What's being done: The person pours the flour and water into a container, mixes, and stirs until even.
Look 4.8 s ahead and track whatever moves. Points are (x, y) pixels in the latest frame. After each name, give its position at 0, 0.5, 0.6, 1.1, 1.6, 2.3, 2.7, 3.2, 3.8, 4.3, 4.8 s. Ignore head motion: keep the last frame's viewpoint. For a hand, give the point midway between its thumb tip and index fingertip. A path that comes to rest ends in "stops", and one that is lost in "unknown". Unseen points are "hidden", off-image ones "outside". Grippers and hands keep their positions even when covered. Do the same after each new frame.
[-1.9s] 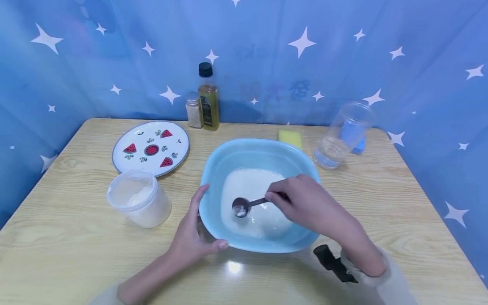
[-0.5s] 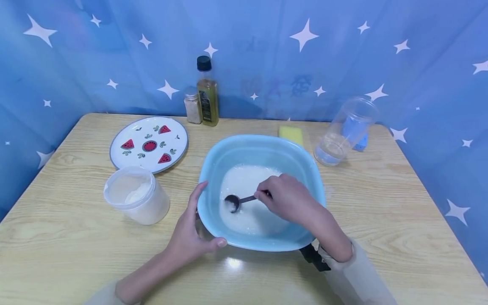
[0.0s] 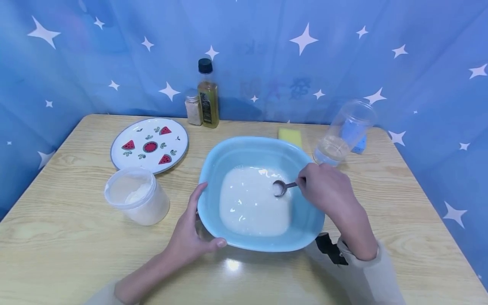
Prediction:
dark metal measuring spoon: (287, 186) (247, 205) (250, 205) (294, 187) (256, 171) (293, 191) (277, 222) (240, 200) (264, 174) (294, 201) (278, 220)
right hand: (310, 187) (271, 200) (277, 200) (313, 184) (280, 171) (319, 192) (302, 213) (265, 199) (289, 181) (321, 199) (299, 214)

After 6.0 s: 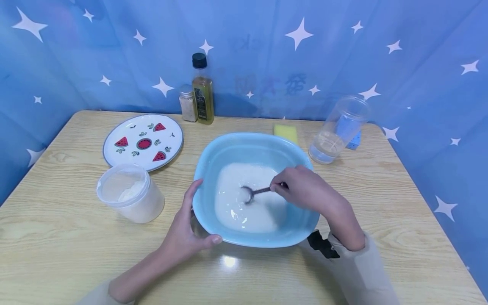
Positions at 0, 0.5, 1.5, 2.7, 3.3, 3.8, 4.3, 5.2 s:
dark metal measuring spoon: (255, 192) (266, 180) (263, 182) (273, 179) (289, 181) (270, 192) (255, 216) (270, 214)
right hand: (282, 193) (286, 182) (288, 185) (290, 176) (303, 177) (288, 185) (274, 205) (289, 204)

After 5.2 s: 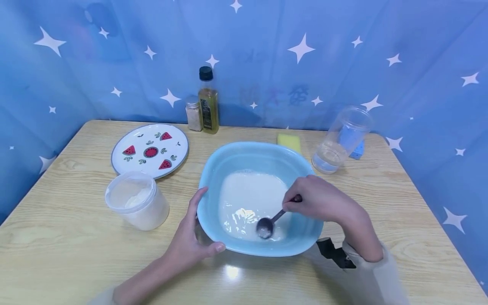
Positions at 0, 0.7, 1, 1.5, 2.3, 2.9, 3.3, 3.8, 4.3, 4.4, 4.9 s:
dark metal measuring spoon: (273, 220) (266, 220) (293, 200) (262, 201) (288, 202) (288, 191) (251, 211) (263, 191) (284, 194) (269, 188) (280, 199)
right hand: (292, 211) (285, 210) (308, 193) (281, 196) (303, 196) (301, 185) (272, 204) (280, 193) (295, 191) (287, 188) (292, 194)

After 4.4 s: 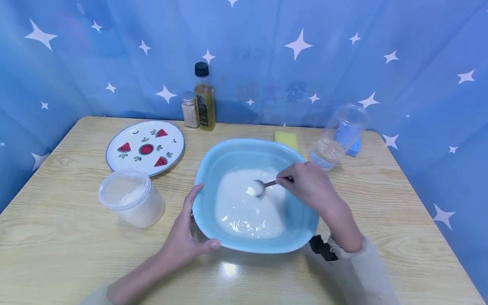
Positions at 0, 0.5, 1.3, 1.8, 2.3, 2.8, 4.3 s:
dark metal measuring spoon: (265, 186) (276, 196) (272, 195) (243, 219) (278, 183) (236, 207) (273, 222)
right hand: (283, 186) (288, 192) (287, 192) (265, 214) (292, 185) (256, 208) (298, 213)

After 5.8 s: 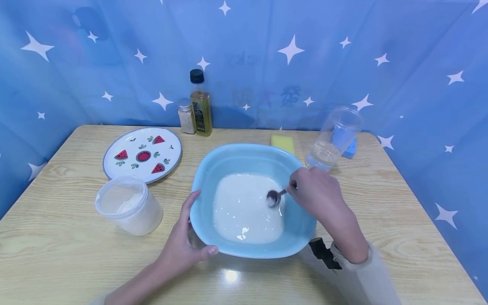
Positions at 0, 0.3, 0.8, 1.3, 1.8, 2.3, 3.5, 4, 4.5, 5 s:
dark metal measuring spoon: (280, 195) (254, 191) (257, 227) (274, 182) (247, 226) (287, 197) (284, 197) (247, 190) (239, 223) (283, 198)
right hand: (295, 193) (271, 195) (280, 222) (289, 188) (273, 222) (307, 195) (306, 198) (261, 199) (265, 223) (306, 197)

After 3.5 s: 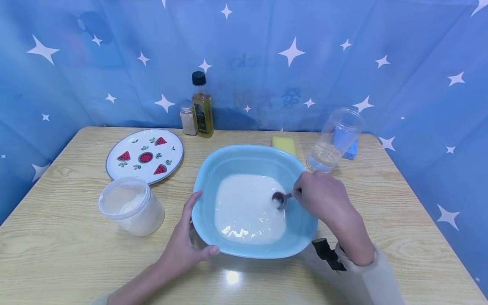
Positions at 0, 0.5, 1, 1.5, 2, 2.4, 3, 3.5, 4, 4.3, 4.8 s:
dark metal measuring spoon: (285, 197) (248, 191) (240, 223) (284, 198) (247, 190) (236, 223) (283, 186) (248, 176) (234, 219) (252, 230) (288, 205)
right hand: (307, 198) (262, 199) (266, 224) (307, 197) (263, 200) (262, 225) (305, 190) (263, 184) (254, 221) (279, 224) (305, 194)

